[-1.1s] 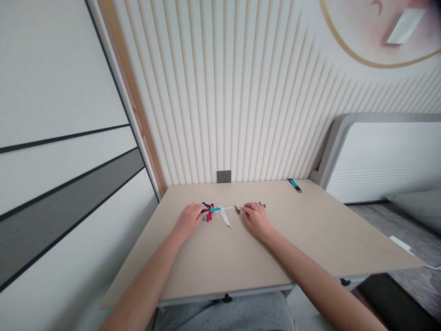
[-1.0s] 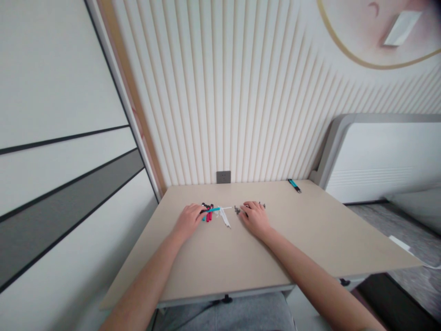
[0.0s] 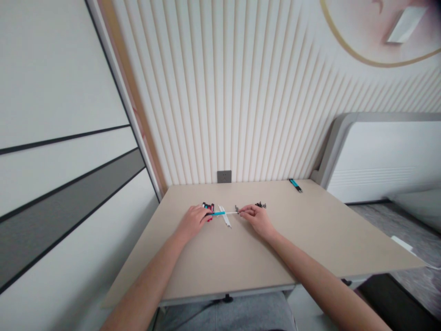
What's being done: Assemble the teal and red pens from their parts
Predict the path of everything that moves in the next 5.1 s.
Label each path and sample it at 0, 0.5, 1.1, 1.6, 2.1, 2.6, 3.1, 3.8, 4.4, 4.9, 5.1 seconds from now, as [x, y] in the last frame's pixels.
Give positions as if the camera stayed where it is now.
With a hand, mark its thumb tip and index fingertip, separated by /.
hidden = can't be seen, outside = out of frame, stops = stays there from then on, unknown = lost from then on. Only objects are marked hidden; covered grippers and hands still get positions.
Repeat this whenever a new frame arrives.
small metal spring: [238, 212] [239, 211] [239, 212] [238, 213] [237, 216] [239, 214] [235, 208] stops
right hand: [241, 213]/[241, 212] [242, 212]/[243, 211] [242, 212]/[242, 212] [240, 214]/[241, 213] [238, 216]/[239, 218] [241, 213]/[242, 220] [251, 207]/[249, 212] [256, 212]/[257, 214] [261, 208]/[260, 212] [253, 206]/[250, 204] [253, 206]/[250, 204]

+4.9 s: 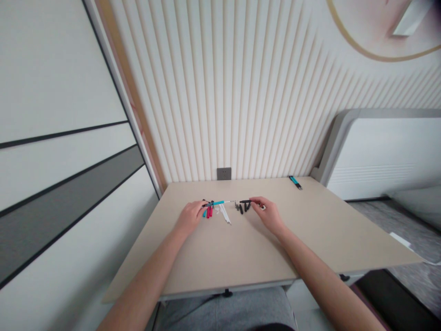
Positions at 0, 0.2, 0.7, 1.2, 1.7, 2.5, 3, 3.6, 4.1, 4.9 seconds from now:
teal pen barrel: [216, 203] [216, 203] [218, 207] [224, 213] [224, 212] [226, 213] [226, 213] [226, 214] [225, 213] [221, 210]
black pen grip: [245, 201] [245, 201] [240, 205] [238, 211] [237, 211] [239, 213] [238, 213] [238, 214] [237, 213] [234, 209]
left hand: [206, 208]/[208, 205] [207, 208]/[209, 205] [210, 211]/[212, 208] [215, 216]/[218, 212] [214, 215]/[216, 212] [215, 216]/[217, 212] [214, 216]/[218, 212] [214, 216]/[218, 213] [215, 216]/[217, 213] [211, 214]/[214, 211]
right hand: [253, 203]/[249, 201] [253, 203]/[249, 201] [248, 207]/[245, 206] [244, 208]/[243, 215] [243, 212]/[242, 214] [244, 210]/[246, 222] [243, 211]/[244, 221] [242, 213]/[242, 220] [241, 214]/[241, 221] [267, 204]/[266, 205]

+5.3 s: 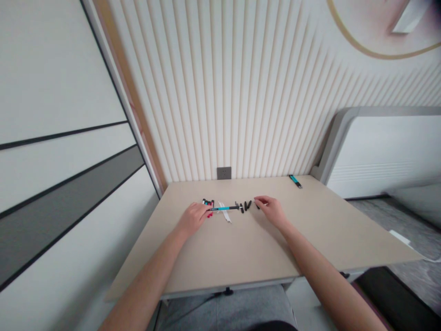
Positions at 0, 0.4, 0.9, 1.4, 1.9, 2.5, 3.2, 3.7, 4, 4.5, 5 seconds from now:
silver pen tip: [256, 199] [244, 206] [246, 206] [243, 210] stops
left hand: [211, 213]/[213, 210] [211, 213]/[213, 210] [212, 213]/[214, 210] [213, 215]/[216, 211] [214, 215]/[216, 211] [215, 215]/[217, 210] [214, 215]/[216, 211] [214, 216]/[217, 212] [215, 217]/[218, 212] [214, 215]/[208, 218] [215, 215]/[208, 218]
right hand: [256, 201]/[254, 200] [246, 207]/[245, 207] [246, 207]/[245, 206] [244, 209]/[244, 215] [244, 210]/[243, 216] [244, 209]/[246, 220] [243, 213]/[241, 211] stops

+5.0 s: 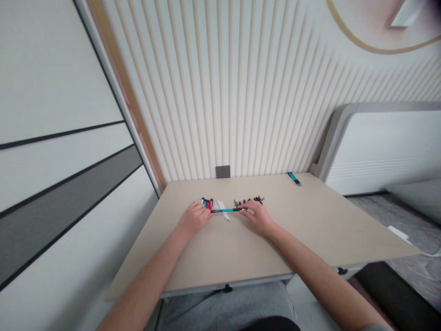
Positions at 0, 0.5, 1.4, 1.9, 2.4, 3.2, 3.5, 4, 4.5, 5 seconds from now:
teal pen barrel: [225, 211] [225, 210] [224, 212] [290, 174] [297, 175] stops
teal pen barrel: [205, 203] [205, 203] [205, 203] [205, 203] [205, 203] [205, 203] [205, 203] [205, 203] [205, 203] [211, 213]
black pen grip: [237, 210] [237, 209] [235, 215] [296, 179] [303, 181] [300, 183] [300, 183] hidden hidden hidden
left hand: [214, 214]/[207, 217] [215, 214]/[208, 216] [211, 210]/[212, 208] [205, 205]/[206, 203] [206, 205]/[207, 204] [203, 203]/[203, 203] [199, 208]/[200, 201] [207, 220]/[209, 208] [208, 222]/[209, 207] [211, 223]/[215, 210]
right hand: [241, 211]/[238, 209] [240, 211]/[238, 209] [239, 218]/[235, 216] [297, 183]/[297, 184] [305, 183]/[307, 185] [306, 186]/[306, 182] [306, 195]/[304, 189] [300, 201]/[297, 199] [263, 205]/[258, 203] [215, 214]/[214, 214]

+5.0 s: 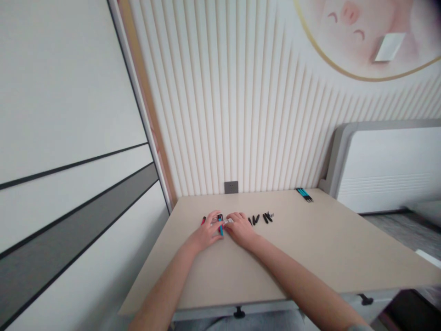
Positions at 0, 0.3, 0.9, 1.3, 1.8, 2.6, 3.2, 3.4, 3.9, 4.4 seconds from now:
teal pen barrel: [221, 228] [219, 223] [219, 223] [222, 226] [222, 227] [224, 227] [206, 210] [218, 218] [222, 224] [220, 220]
left hand: [222, 238]/[225, 224] [221, 232]/[224, 217] [218, 225]/[218, 222] [220, 228]/[219, 226] [222, 232]/[222, 225] [222, 231]/[223, 227] [210, 216]/[210, 215] [214, 222]/[215, 220] [218, 226]/[219, 223] [214, 223]/[217, 219]
right hand: [226, 229]/[224, 229] [228, 230]/[226, 231] [232, 222]/[231, 223] [230, 224]/[230, 223] [230, 224]/[229, 224] [230, 226]/[229, 224] [234, 226]/[231, 224] [238, 229]/[236, 231] [242, 229]/[244, 234] [244, 229]/[244, 232]

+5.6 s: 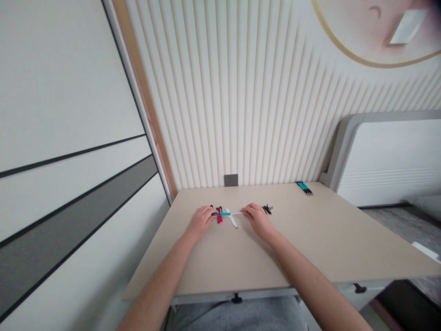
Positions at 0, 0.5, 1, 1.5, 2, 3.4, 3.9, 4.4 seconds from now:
teal pen barrel: [223, 214] [223, 215] [227, 218] [218, 209] [215, 207] [221, 214] [224, 217] [219, 213]
white ink refill: [237, 213] [237, 214] [237, 216] [232, 207] [228, 205] [234, 213] [235, 216] [233, 211]
right hand: [245, 212]/[240, 214] [244, 213]/[240, 215] [238, 216]/[235, 212] [251, 211]/[248, 209] [244, 214]/[244, 213] [242, 215]/[237, 215] [239, 216]/[235, 211] [255, 210]/[254, 212]

